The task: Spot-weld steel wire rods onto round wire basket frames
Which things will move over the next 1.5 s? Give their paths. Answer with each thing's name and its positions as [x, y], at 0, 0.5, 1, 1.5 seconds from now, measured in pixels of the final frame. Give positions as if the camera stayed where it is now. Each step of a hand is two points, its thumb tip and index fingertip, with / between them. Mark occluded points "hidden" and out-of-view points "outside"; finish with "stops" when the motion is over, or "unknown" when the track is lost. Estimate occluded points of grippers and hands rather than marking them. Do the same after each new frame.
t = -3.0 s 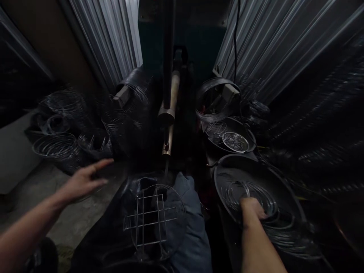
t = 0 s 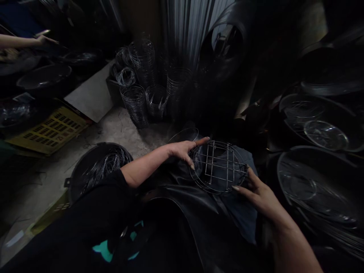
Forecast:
thin steel wire ring: [219, 168] [218, 167] [221, 142] [221, 168]
left hand: [194, 169]/[209, 138] [193, 156]/[211, 130] [190, 118]/[196, 104] [204, 141]/[207, 131]

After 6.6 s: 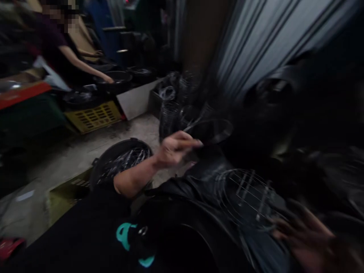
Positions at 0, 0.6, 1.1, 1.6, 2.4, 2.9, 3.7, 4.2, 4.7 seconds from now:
round wire basket frame: [249, 196] [263, 195] [259, 197] [258, 199] [279, 194] [259, 197] [257, 199] [260, 200] [258, 198]
thin steel wire ring: [208, 133] [260, 197] [255, 200] [254, 201] hidden hidden hidden hidden hidden
left hand: [188, 153]/[194, 148] [246, 170]/[252, 163] [244, 172]/[253, 160] [242, 175]/[244, 163] [267, 187]/[272, 160] [253, 195]/[257, 171] [254, 197]/[257, 172] [257, 200]/[259, 173] [253, 196]/[257, 172]

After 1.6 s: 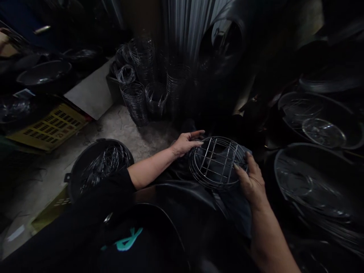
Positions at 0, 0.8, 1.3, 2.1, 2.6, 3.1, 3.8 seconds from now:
round wire basket frame: [219, 161] [232, 151] [223, 157] [222, 159] [223, 160] [222, 158] hidden
left hand: [203, 144]/[205, 131] [221, 149]/[226, 120] [217, 157]/[219, 134] [218, 159]/[220, 135] [220, 161]/[220, 135] [217, 159]/[219, 135] unknown
right hand: [234, 164]/[245, 153] [282, 220]/[294, 215] outside outside [304, 247]/[316, 246] outside [300, 260]/[299, 260]

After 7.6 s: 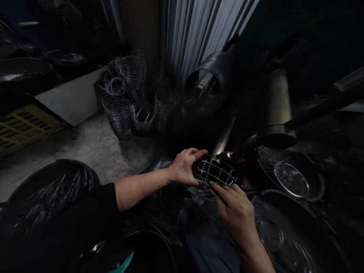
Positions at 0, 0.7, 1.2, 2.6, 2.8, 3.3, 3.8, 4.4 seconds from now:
round wire basket frame: [214, 174] [221, 165] [221, 155] [219, 177] [224, 170] [224, 165] [223, 167] [223, 159]
bunch of short steel rods: [212, 184] [221, 170] hidden hidden hidden hidden hidden hidden
left hand: [207, 189]/[208, 151] [213, 173]/[215, 141] [219, 162]/[215, 131] [209, 190]/[214, 153] [213, 179]/[218, 145] [215, 172]/[221, 141] [216, 175]/[220, 142] [219, 165]/[221, 133]
right hand: [216, 190]/[209, 183] [223, 171]/[219, 166] unknown

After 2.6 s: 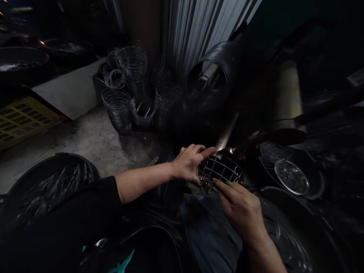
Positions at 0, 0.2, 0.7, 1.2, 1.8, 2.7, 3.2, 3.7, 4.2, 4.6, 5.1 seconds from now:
round wire basket frame: [220, 173] [225, 166] [225, 162] [225, 164] [225, 155] [211, 179] [223, 171] [226, 163] [225, 152] [221, 152] [211, 177]
left hand: [209, 186]/[216, 150] [213, 175]/[220, 141] [216, 168]/[223, 137] [217, 171]/[222, 138] [221, 161]/[224, 128] [200, 191]/[208, 154] [214, 180]/[220, 146] [214, 169]/[222, 138] [221, 158]/[225, 129] [204, 163]/[202, 133] [197, 187]/[205, 153]
right hand: [220, 187]/[213, 181] [225, 176]/[218, 171] [228, 167]/[223, 163] [227, 170]/[221, 166] [239, 167]/[241, 154] [204, 190]/[199, 185] [222, 182]/[217, 175] [226, 169]/[222, 165] [237, 167]/[238, 157] [213, 188]/[213, 176] [207, 186]/[202, 185]

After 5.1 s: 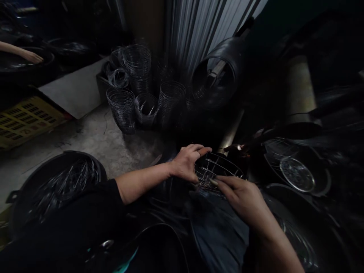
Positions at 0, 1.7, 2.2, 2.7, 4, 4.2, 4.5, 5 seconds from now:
round wire basket frame: [219, 173] [230, 146] [219, 161] [222, 173] [231, 146] [228, 148] [220, 163] [224, 175]
left hand: [206, 182]/[213, 149] [218, 152]/[221, 120] [204, 175]/[205, 137] [208, 188]/[216, 146] [228, 156]/[225, 121] [216, 157]/[209, 127] [205, 174]/[209, 139] [217, 186]/[222, 150]

